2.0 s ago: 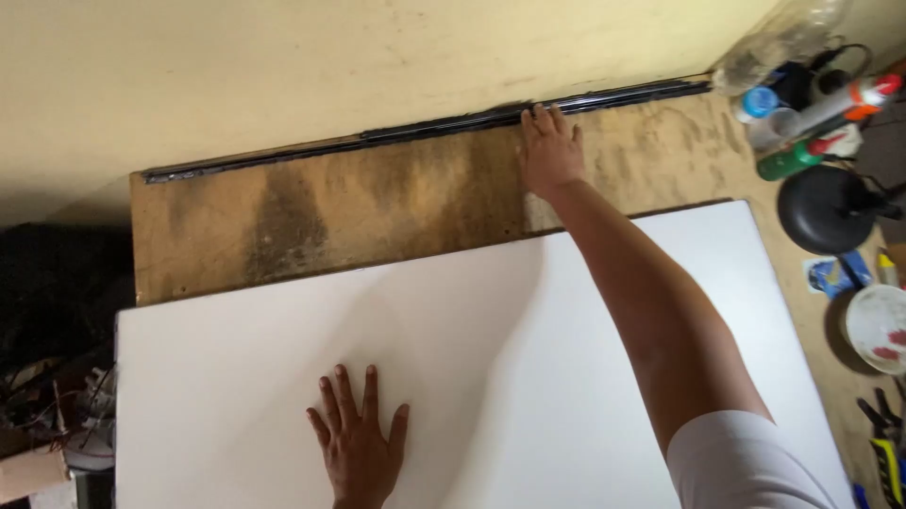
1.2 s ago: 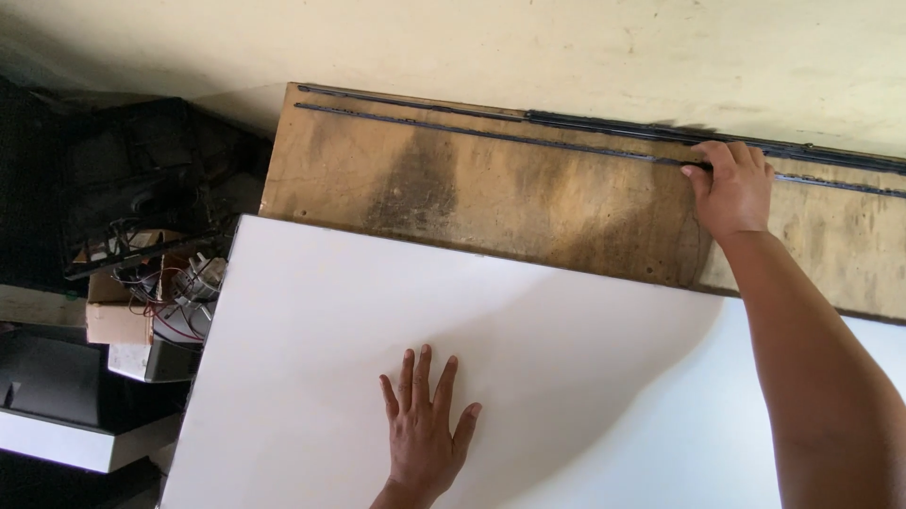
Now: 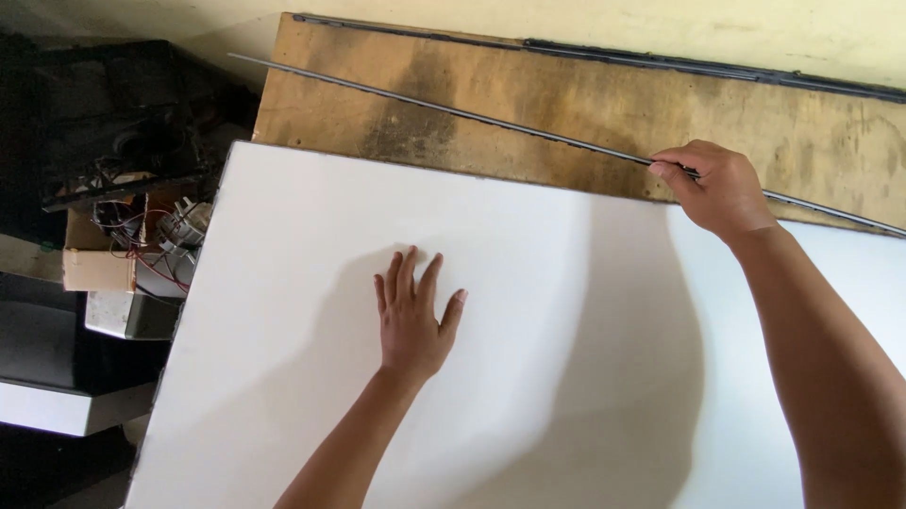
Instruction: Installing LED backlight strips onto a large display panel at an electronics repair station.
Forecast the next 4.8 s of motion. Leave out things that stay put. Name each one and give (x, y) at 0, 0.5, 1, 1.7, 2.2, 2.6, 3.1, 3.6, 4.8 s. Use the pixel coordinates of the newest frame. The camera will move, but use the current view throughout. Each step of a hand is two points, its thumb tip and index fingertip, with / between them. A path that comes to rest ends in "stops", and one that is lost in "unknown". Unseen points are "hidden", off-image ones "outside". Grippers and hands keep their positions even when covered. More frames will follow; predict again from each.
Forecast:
long thin black plastic strip: (580, 144) (563, 353) outside outside outside outside outside outside outside
left hand: (460, 293)/(439, 259) (407, 343)/(424, 333) outside outside outside outside outside outside outside
right hand: (659, 166)/(652, 164) (660, 370)/(649, 366) outside outside outside outside outside outside outside

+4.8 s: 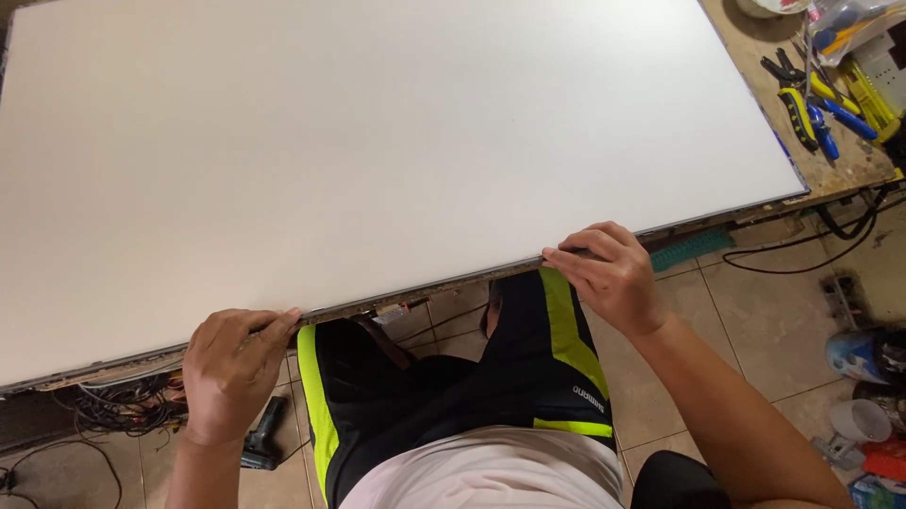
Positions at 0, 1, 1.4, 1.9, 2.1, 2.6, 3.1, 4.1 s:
long thin black plastic strip: (411, 290) (416, 287) (414, 280) (413, 267) (410, 266) (413, 281) (408, 293) (402, 293)
left hand: (291, 323)/(296, 313) (277, 323)/(295, 311) (269, 321)/(283, 306) (262, 306)/(279, 286) (262, 303)/(279, 286) (282, 319)/(283, 305) (274, 321)/(281, 316) (269, 322)/(274, 316)
right hand: (551, 262)/(545, 251) (550, 258)/(544, 253) (554, 250)/(548, 242) (552, 240)/(538, 227) (553, 238)/(537, 225) (553, 254)/(540, 243) (556, 261)/(542, 257) (547, 264)/(539, 256)

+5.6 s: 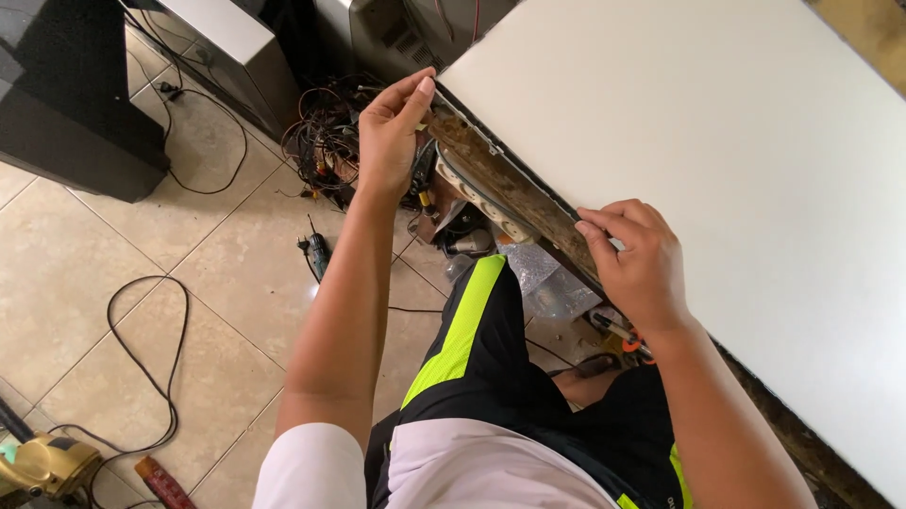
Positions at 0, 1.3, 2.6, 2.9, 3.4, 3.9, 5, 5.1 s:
left hand: (429, 85)/(433, 72) (435, 85)/(434, 78) (434, 81)/(437, 76) (435, 83)/(437, 82) (447, 89)/(437, 77) (446, 92)/(435, 76) (455, 96)/(426, 85) (447, 94)/(428, 86)

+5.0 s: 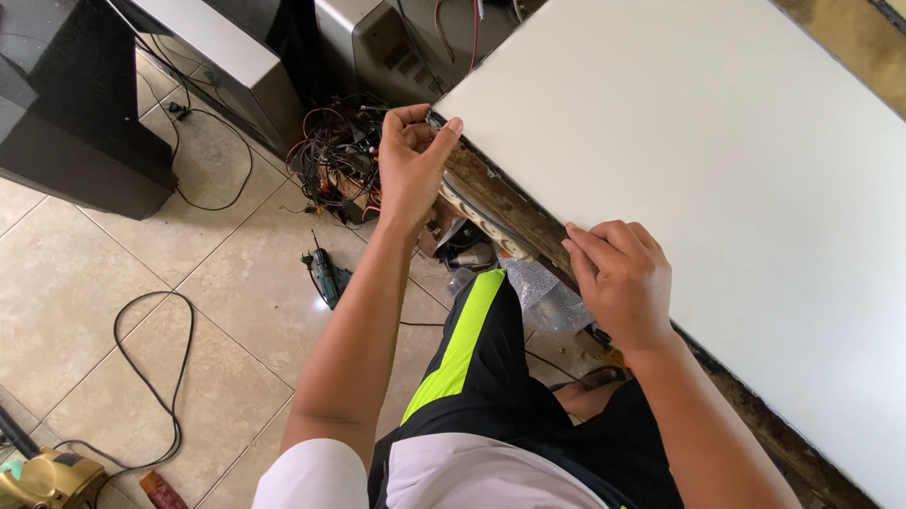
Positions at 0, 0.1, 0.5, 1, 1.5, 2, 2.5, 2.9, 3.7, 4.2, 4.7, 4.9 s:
long thin black plastic strip: (665, 318) (664, 317) (666, 319) (667, 318) (668, 318) (672, 314) (673, 310) (674, 312) (669, 316) (686, 335) (785, 427) (847, 378)
left hand: (454, 122)/(426, 111) (447, 120)/(428, 112) (440, 113)/(428, 112) (447, 115)/(427, 117) (426, 128)/(405, 133) (483, 165)/(474, 160) (482, 161)/(474, 162) (471, 165)/(471, 161) (472, 170)/(474, 165) (516, 196)/(533, 188) (477, 172)/(481, 167) (564, 156)/(565, 152)
right hand: (570, 237)/(569, 232) (570, 237)/(569, 232) (569, 240)/(568, 235) (569, 239)/(569, 233) (568, 239)/(567, 235) (576, 231)/(575, 226) (579, 229)/(577, 225) (578, 227)/(575, 224) (573, 233)/(573, 224) (641, 317)/(660, 283) (770, 419)/(761, 407) (842, 389)/(828, 377)

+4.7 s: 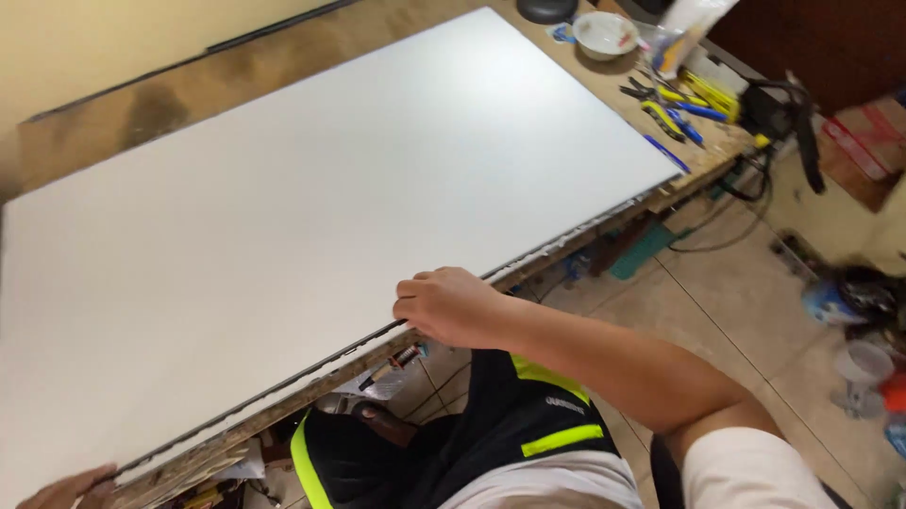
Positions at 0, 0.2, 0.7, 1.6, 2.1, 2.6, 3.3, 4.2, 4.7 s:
long thin black plastic strip: (418, 314) (396, 260) (465, 269) (237, 407) (386, 217) stops
long thin black plastic strip: (276, 27) (276, 27) (276, 27) (253, 48) (188, 30) (298, 207) (422, 302) (466, 288) (466, 283)
left hand: (111, 476)/(119, 461) (117, 402)/(126, 391) (150, 425)/(156, 398) (180, 355)/(170, 361) (78, 247)/(57, 238) (194, 313)/(184, 292) (267, 396)/(268, 381) unknown
right hand: (412, 319)/(404, 320) (406, 257)/(401, 257) (335, 128)/(337, 131) (223, 71)/(226, 70) (169, 65)/(169, 72) (270, 245)/(278, 259) (407, 322)/(388, 303) (497, 272)/(493, 272) (493, 274)/(491, 273)

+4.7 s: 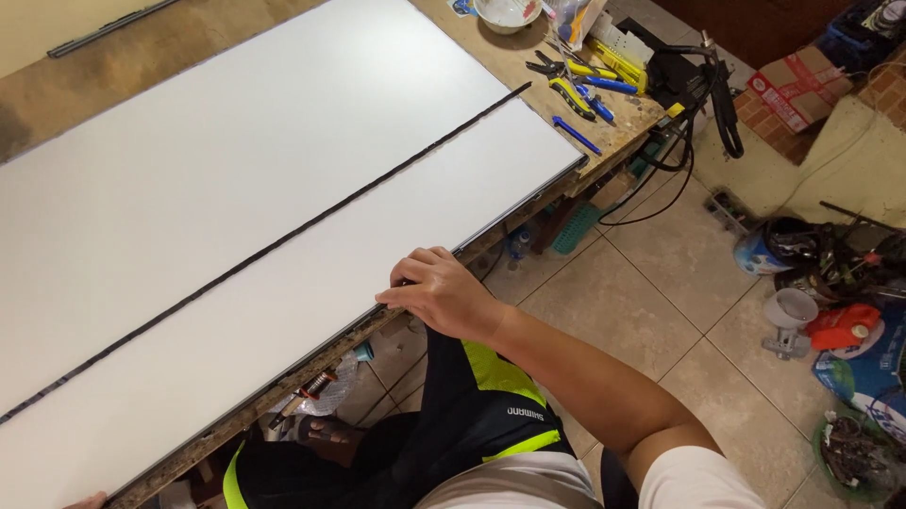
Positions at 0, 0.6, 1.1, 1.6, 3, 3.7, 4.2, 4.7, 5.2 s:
long thin black plastic strip: (347, 328) (327, 342) (237, 408) (207, 429) (118, 498) outside outside stops
right hand: (389, 304)/(388, 301) (403, 293)/(394, 289) (410, 292)/(394, 289) (315, 365)/(301, 355) (180, 464)/(162, 458) (97, 508)/(98, 503) stops

